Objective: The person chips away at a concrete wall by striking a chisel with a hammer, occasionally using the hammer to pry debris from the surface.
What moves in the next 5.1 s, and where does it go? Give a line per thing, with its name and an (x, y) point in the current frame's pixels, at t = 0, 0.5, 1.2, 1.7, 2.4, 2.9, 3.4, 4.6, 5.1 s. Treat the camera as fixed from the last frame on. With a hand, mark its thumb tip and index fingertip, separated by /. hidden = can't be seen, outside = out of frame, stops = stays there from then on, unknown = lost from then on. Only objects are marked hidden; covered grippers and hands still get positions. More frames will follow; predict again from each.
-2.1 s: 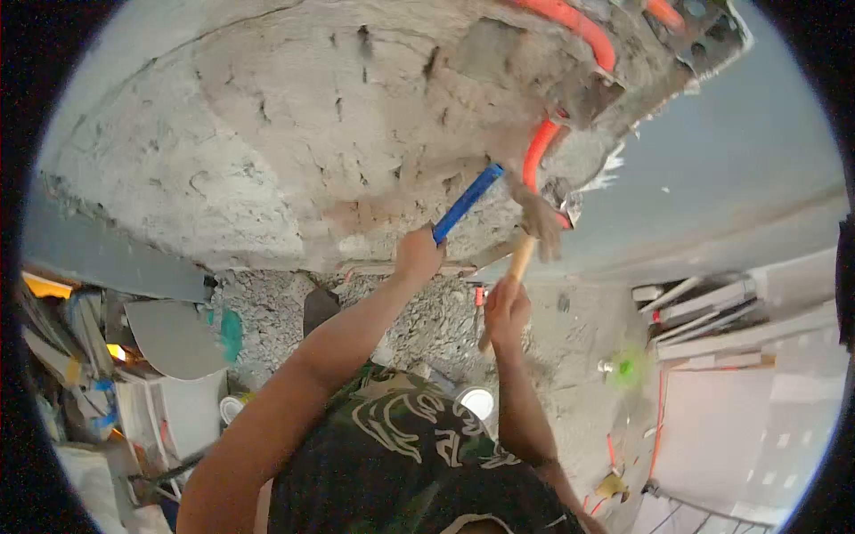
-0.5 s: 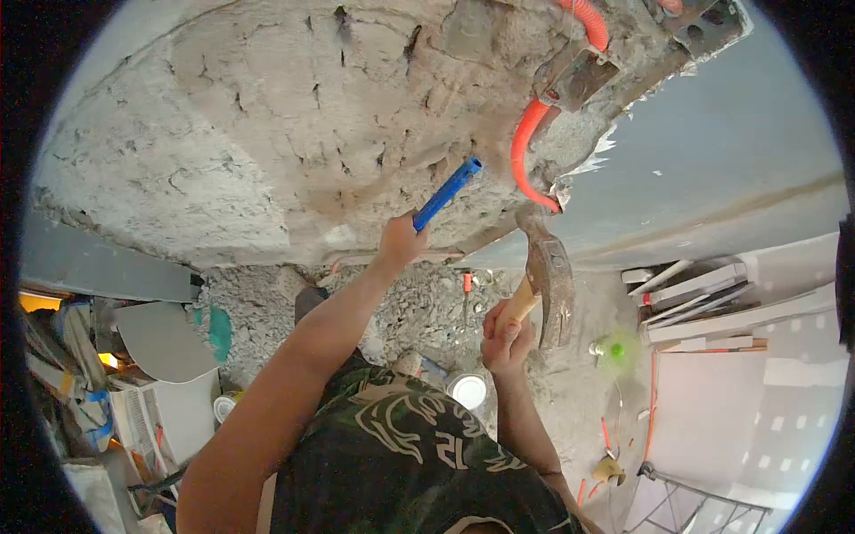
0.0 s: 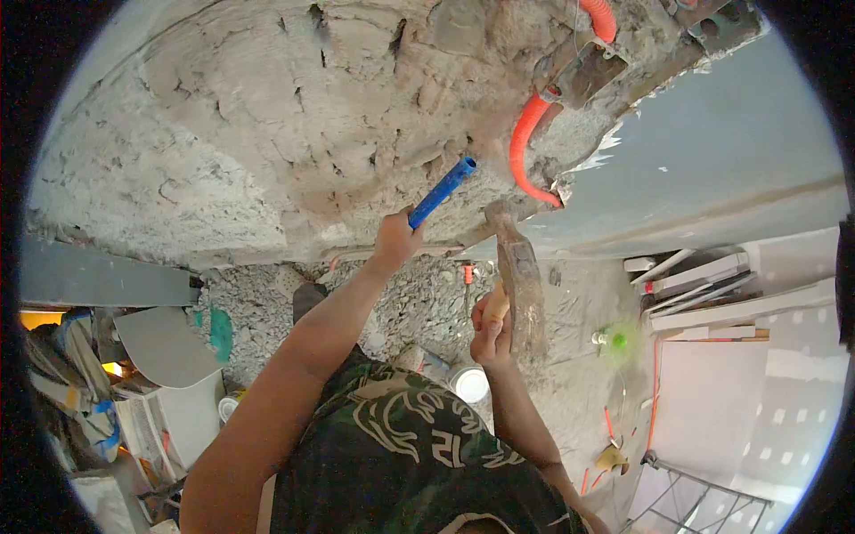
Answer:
blue pipe-handled chisel: (441, 194) (441, 191) (410, 258) (425, 268) (452, 205) (456, 202) (462, 200) (440, 212) (452, 203)
claw hammer with wooden handle: (508, 296) (480, 256) (498, 338) (468, 354) (519, 306) (491, 264) (544, 329) (546, 327) (554, 367)
left hand: (423, 217)/(415, 212) (426, 216)/(419, 215) (405, 252)/(407, 285) (416, 279)/(416, 294) (433, 226)/(414, 224) (439, 219)/(415, 218) (441, 218)/(416, 218) (421, 235)/(396, 229) (431, 217)/(406, 217)
right hand: (481, 321)/(482, 304) (469, 277)/(475, 270) (481, 335)/(482, 336) (462, 360)/(467, 373) (500, 310)/(492, 325) (480, 280)/(472, 286) (527, 304)/(514, 304) (511, 300)/(508, 306) (530, 313)/(516, 313)

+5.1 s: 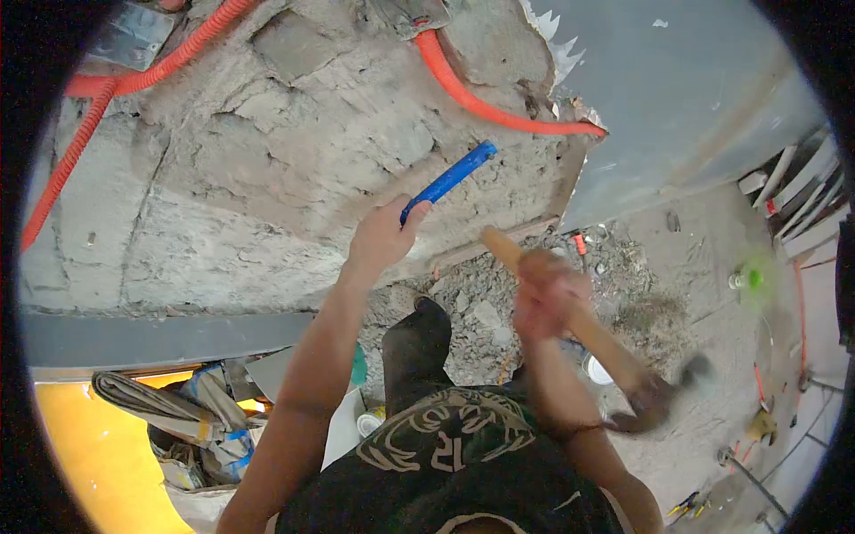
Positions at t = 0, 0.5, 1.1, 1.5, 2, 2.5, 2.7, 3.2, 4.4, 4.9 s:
blue pipe-handled chisel: (448, 179) (444, 177) (440, 176) (441, 178) (460, 249) (455, 220) (405, 285) (344, 338) (349, 386) (352, 366)
claw hammer with wooden handle: (597, 338) (605, 317) (547, 247) (560, 275) (570, 337) (548, 309) (525, 289) (501, 196) (478, 236) (473, 217)
left hand: (426, 201)/(411, 210) (426, 199)/(411, 211) (423, 198)/(410, 212) (440, 209)/(424, 214) (450, 263)/(441, 256) (452, 244)/(446, 253) (410, 295)/(406, 304) (358, 346)/(358, 359) (364, 398)/(361, 407) (363, 386)/(359, 395)
right hand: (542, 272)/(532, 276) (538, 253)/(524, 261) (508, 237)/(508, 240) (542, 291)/(546, 299) (562, 350)/(570, 355) (538, 323)/(550, 325) (523, 304)/(537, 306) (505, 211)/(525, 209) (479, 249)/(486, 246) (476, 240)/(484, 248)

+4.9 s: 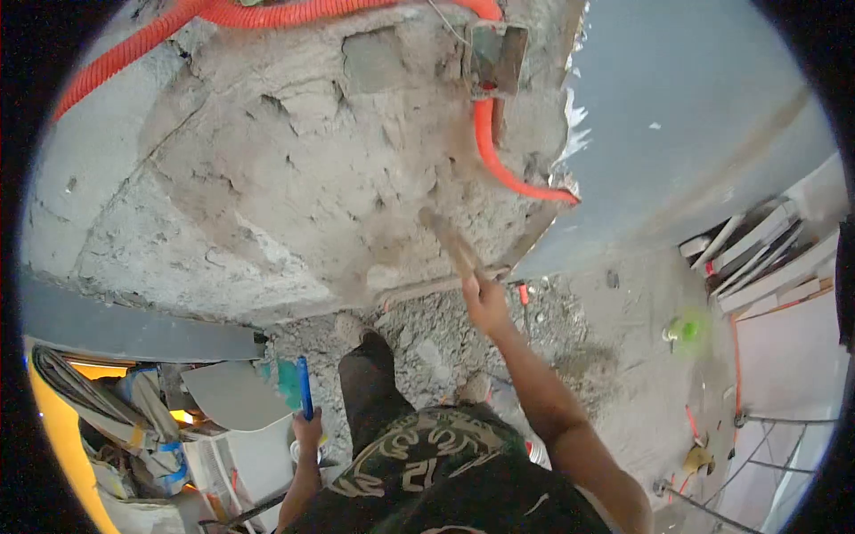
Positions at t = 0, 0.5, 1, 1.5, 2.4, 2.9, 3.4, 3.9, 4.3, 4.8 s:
blue pipe-handled chisel: (305, 388) (297, 394) (307, 393) (316, 370) (439, 247) (446, 245) (449, 242) (447, 241) stops
claw hammer with wooden handle: (462, 260) (458, 260) (468, 265) (471, 285) (525, 319) (522, 346) (516, 279) (515, 278) (503, 259) (480, 265)
left hand: (316, 411)/(310, 419) (310, 416)/(307, 422) (319, 414)/(312, 424) (326, 390)/(317, 392) (433, 266)/(425, 262) (437, 267)/(428, 269) (443, 269)/(433, 273) stops
right hand: (464, 282)/(466, 289) (462, 277)/(457, 283) (472, 275)/(463, 297) (472, 297)/(477, 313) (505, 330)/(509, 338) (478, 301)/(479, 303) (474, 293)/(481, 298) (473, 292)/(479, 294) (486, 284)/(491, 286) (474, 283)/(477, 289)

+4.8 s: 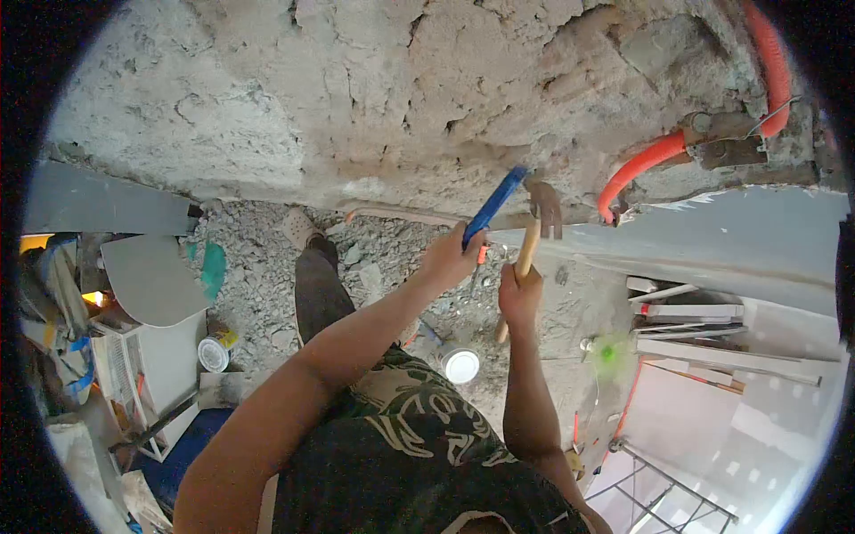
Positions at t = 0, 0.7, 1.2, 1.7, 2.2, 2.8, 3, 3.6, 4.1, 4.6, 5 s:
blue pipe-handled chisel: (493, 206) (471, 233) (500, 235) (518, 207) (523, 237) (509, 199) (504, 203) (512, 194) (517, 219) (524, 194) (521, 199)
claw hammer with wooden handle: (528, 250) (516, 268) (539, 299) (638, 376) (637, 336) (612, 384) (541, 246) (607, 368) (575, 291) (600, 331) (595, 320)
left hand: (484, 233)/(467, 234) (459, 245)/(443, 247) (478, 258)/(468, 250) (501, 236)/(485, 232) (493, 248)/(477, 241) (490, 226)/(472, 224) (488, 224)/(471, 224) (493, 217)/(474, 216) (487, 226)/(474, 216) (505, 220)/(486, 216) (504, 223)/(487, 220)
right hand: (514, 265)/(513, 272) (494, 287)/(500, 293) (517, 298)/(512, 314) (595, 325)/(585, 324) (585, 305)/(583, 309) (563, 316)/(562, 317) (527, 261)/(527, 271) (554, 321)/(561, 312) (541, 285)/(535, 294) (559, 293)/(556, 300) (554, 306)/(553, 311)

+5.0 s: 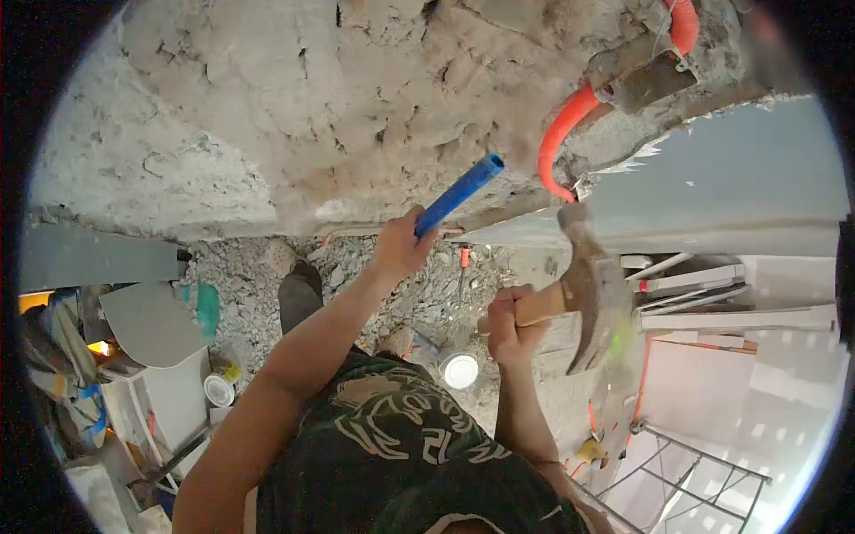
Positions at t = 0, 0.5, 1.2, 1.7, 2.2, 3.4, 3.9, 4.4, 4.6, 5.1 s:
blue pipe-handled chisel: (457, 194) (471, 182) (445, 204) (449, 209) (454, 206) (438, 205) (433, 204) stops
claw hammer with wooden handle: (549, 302) (515, 240) (523, 286) (569, 336) (496, 254) (469, 246) (455, 246) (417, 273) (405, 314) (466, 336)
left hand: (441, 221)/(428, 221) (454, 219)/(442, 218) (424, 232)/(414, 227) (425, 236)/(417, 224) (433, 240)/(424, 230) (425, 230)/(421, 230) (429, 235)/(421, 233) (425, 227)/(415, 235) (432, 228)/(421, 235) (440, 231)/(436, 243)
right hand: (502, 294)/(501, 299) (484, 257)/(487, 266) (487, 294)/(484, 303) (510, 311)/(512, 307) (468, 269)/(470, 280) (459, 272)/(470, 265) (454, 276)/(468, 265) (447, 283)/(457, 274) (433, 307)/(445, 293) (460, 349)/(464, 337)

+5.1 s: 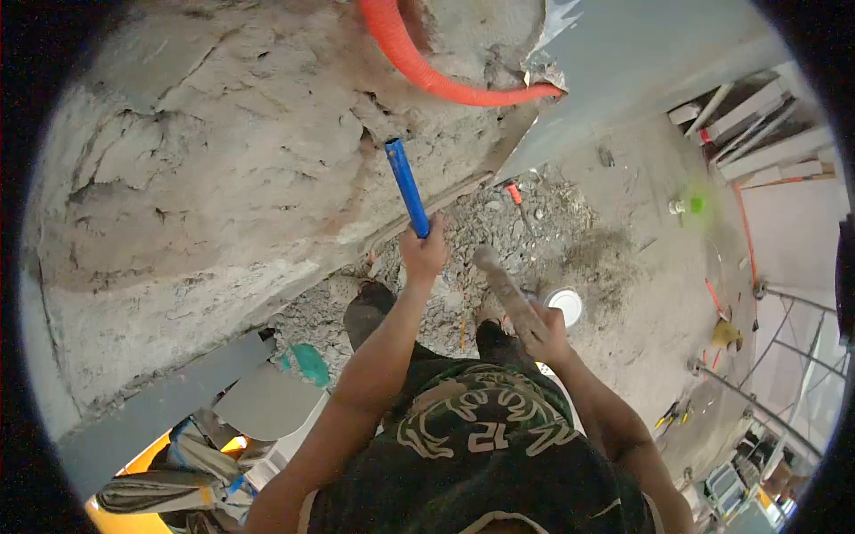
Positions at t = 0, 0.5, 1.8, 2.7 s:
blue pipe-handled chisel: (407, 188) (417, 232) (410, 194) (409, 192)
claw hammer with wooden handle: (517, 304) (538, 276) (526, 232) (556, 229)
left hand: (435, 211)/(439, 224) (447, 257)/(435, 264) (411, 228)/(397, 230) (410, 226)/(399, 235)
right hand: (516, 321)/(516, 307) (527, 295)/(531, 277) (528, 260)/(501, 279) (560, 253)/(522, 261)

